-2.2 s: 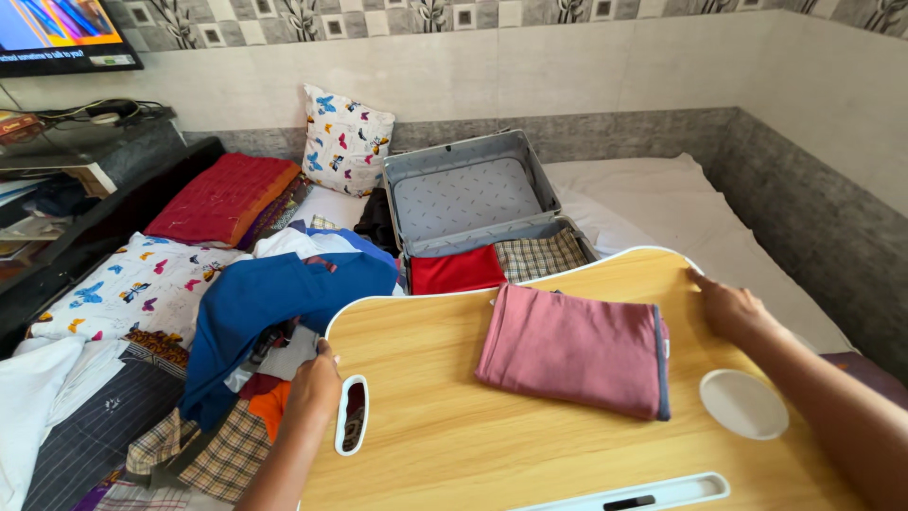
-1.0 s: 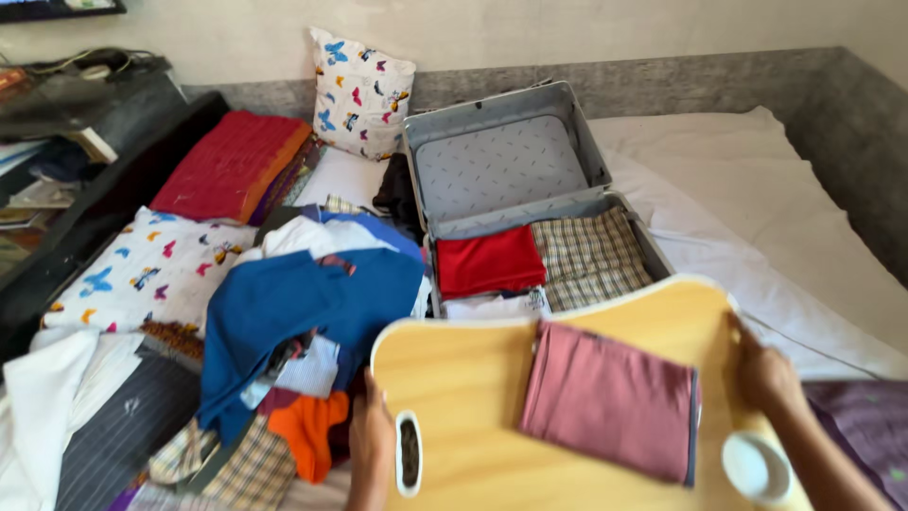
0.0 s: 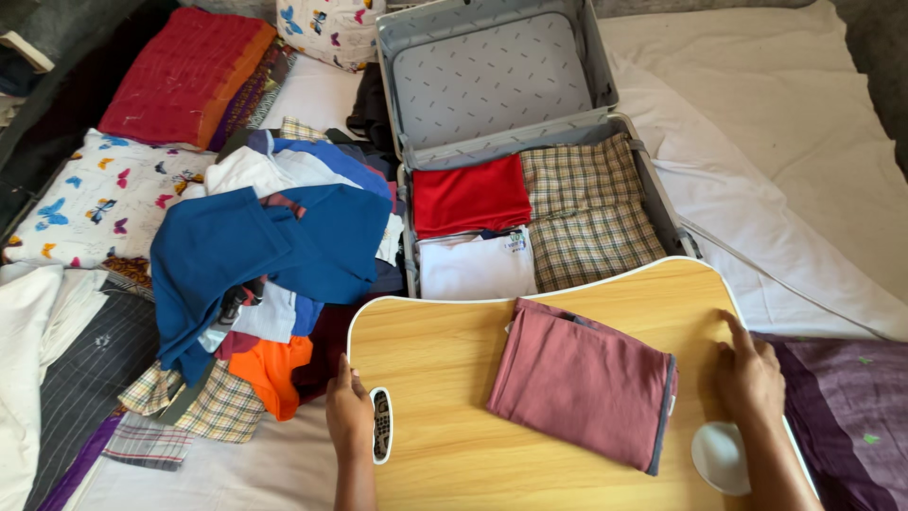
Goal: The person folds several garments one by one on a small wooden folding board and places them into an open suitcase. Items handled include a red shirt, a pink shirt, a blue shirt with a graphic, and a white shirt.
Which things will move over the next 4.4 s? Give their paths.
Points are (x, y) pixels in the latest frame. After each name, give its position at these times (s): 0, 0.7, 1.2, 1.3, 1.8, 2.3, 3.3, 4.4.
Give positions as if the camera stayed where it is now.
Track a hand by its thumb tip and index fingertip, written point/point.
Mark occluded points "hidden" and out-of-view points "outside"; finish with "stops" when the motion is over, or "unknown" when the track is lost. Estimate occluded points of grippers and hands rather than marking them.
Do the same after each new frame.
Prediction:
wooden folding board: (567, 412) (553, 422) (562, 359) stops
folded pink shirt: (582, 383) (574, 371) (546, 383) (544, 385) (541, 405) (554, 382) (588, 173) (576, 156)
left hand: (353, 376)/(342, 357) (348, 381)/(342, 365) (406, 338)/(396, 317) (460, 317)/(446, 295) (491, 316)/(488, 313) (506, 368)/(473, 339) (538, 197)/(503, 154) (552, 205)/(567, 180)
right hand: (723, 346)/(727, 314) (602, 362)/(613, 330) (565, 378)/(582, 339) (563, 383)/(578, 343) (577, 401)/(611, 351) (591, 361)/(601, 319) (626, 194)/(661, 157) (596, 208)/(604, 180)

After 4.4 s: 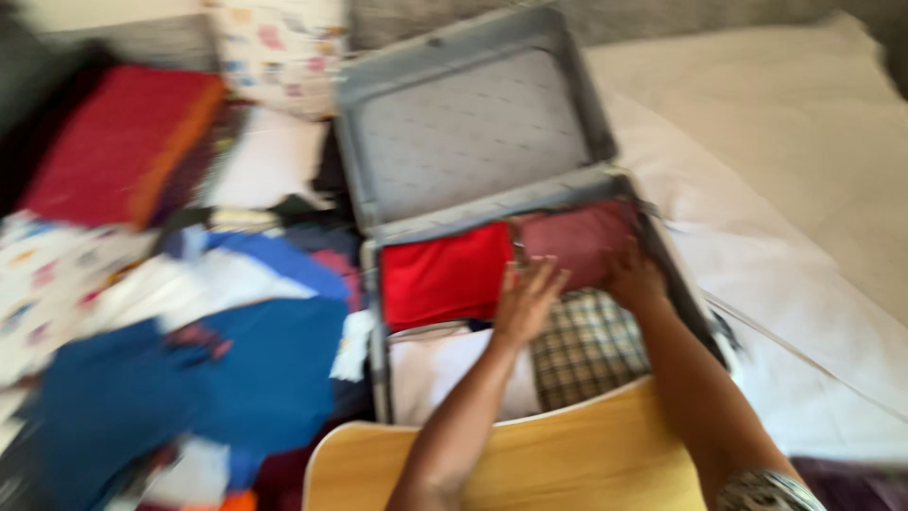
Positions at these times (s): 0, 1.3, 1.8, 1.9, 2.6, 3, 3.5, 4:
folded pink shirt: (575, 246) (585, 294) stops
blue graphic shirt: (191, 390) (164, 406) outside outside outside outside outside outside
left hand: (549, 295)/(565, 268) (130, 457)/(111, 442) outside outside outside outside outside outside
right hand: (601, 281)/(609, 247) outside outside outside outside outside outside outside

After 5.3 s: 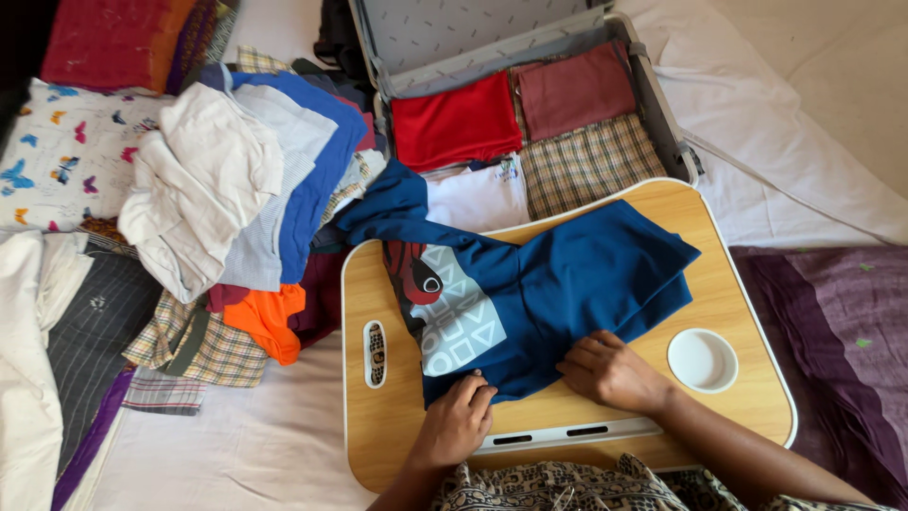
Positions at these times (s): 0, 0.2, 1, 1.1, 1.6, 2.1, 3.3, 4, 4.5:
blue graphic shirt: (532, 301) (532, 293) (445, 284) (427, 263) (348, 255) (342, 295) (401, 194) outside outside
left hand: (490, 408)/(492, 391) (476, 390)/(478, 372) (431, 265)/(419, 254) (387, 233)/(369, 216) (271, 175)/(259, 147) (246, 246)/(231, 224) (244, 198)/(214, 193) outside unknown
right hand: (574, 382)/(566, 367) (562, 358)/(560, 345) (520, 283)/(516, 267) (528, 266)/(526, 249) (475, 309)/(479, 301) (444, 318)/(446, 314) (682, 1)/outside outside unknown

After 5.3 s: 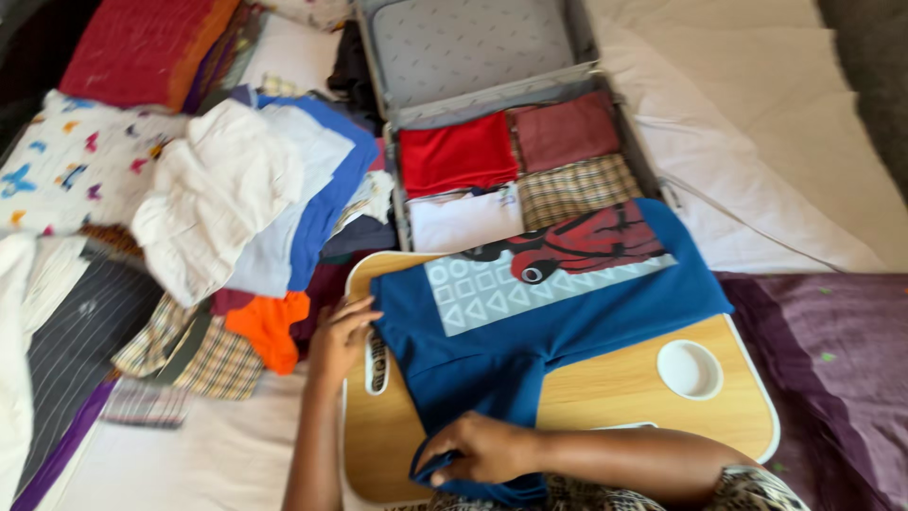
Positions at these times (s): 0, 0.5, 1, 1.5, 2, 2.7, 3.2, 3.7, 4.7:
blue graphic shirt: (532, 305) (548, 301) (559, 299) (550, 291) (572, 293) (560, 296) (558, 296) (554, 296) (541, 289)
left hand: (365, 325)/(377, 314) (397, 350)/(440, 354) (449, 378)/(414, 329) (430, 359)/(393, 308) (437, 372)/(416, 335) (415, 288)/(403, 297) (412, 289)/(392, 286) (396, 289)/(387, 299) (499, 322)/(479, 282)
right hand: (434, 485)/(417, 470) (451, 272)/(441, 271) (500, 338)/(498, 285) (485, 318)/(472, 275) (476, 349)/(468, 298) (472, 337)/(469, 295) (477, 303)/(475, 267) (460, 267)/(468, 263) (503, 311)/(513, 266)

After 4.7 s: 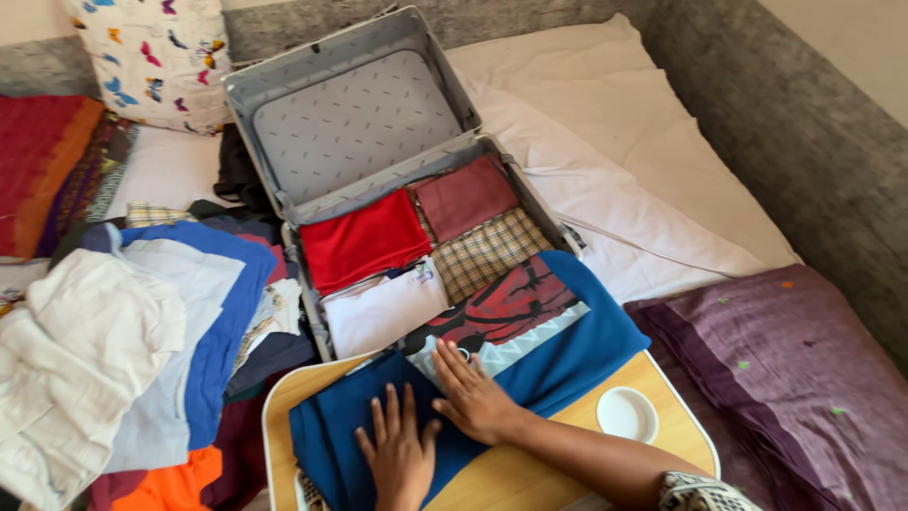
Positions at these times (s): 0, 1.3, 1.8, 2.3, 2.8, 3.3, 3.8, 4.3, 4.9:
blue graphic shirt: (468, 372) (484, 387) (488, 383) (482, 396) (477, 398) (457, 414) (438, 423) (506, 387) (514, 380)
left hand: (433, 419)/(403, 381) (357, 482)/(289, 490) (355, 495)/(297, 461) outside/(262, 486) outside/(247, 487) outside outside/(200, 466) (504, 435)/(462, 371) (503, 414)/(469, 356)
right hand: (433, 409)/(435, 354) (451, 504)/(422, 457) (442, 488)/(418, 458) outside/(375, 499) outside outside/(362, 503) (419, 504)/(402, 442) (490, 380)/(469, 364) (513, 347)/(505, 343)

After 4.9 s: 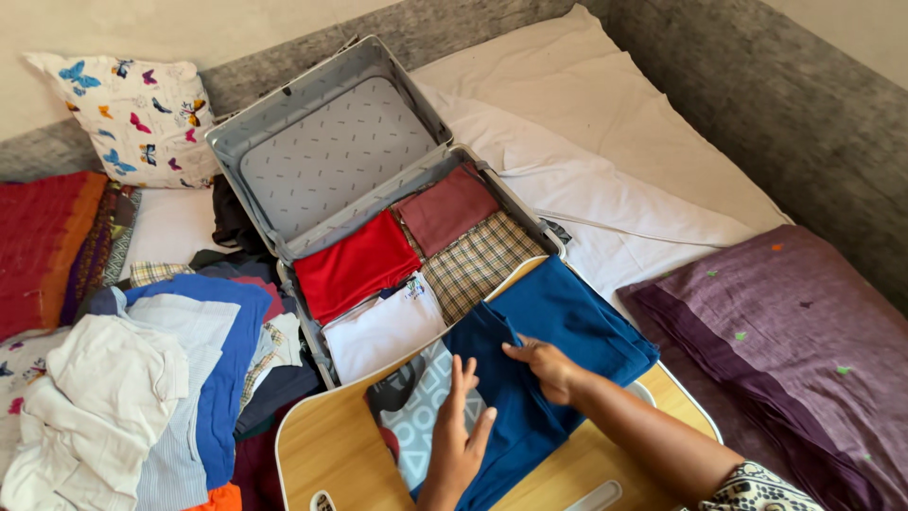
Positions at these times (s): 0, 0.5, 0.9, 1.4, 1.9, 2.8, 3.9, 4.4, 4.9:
blue graphic shirt: (511, 376) (517, 360) (520, 357) (521, 358) (525, 358) (523, 373) (514, 378) (518, 374) (538, 370)
left hand: (494, 408)/(455, 355) (551, 437)/(529, 378) (562, 446)/(544, 382) (560, 450)/(548, 387) (563, 454)/(552, 399) (508, 436)/(497, 397) (523, 435)/(477, 382) (496, 389)/(459, 350) (417, 368)/(398, 352)
right hand: (505, 343)/(499, 341) (564, 330)/(555, 299) (575, 310)/(579, 281) (590, 343)/(588, 290) (527, 353)/(520, 310) (494, 386)/(489, 341) (546, 317)/(557, 273) (497, 362)/(493, 318) outside/(471, 455)

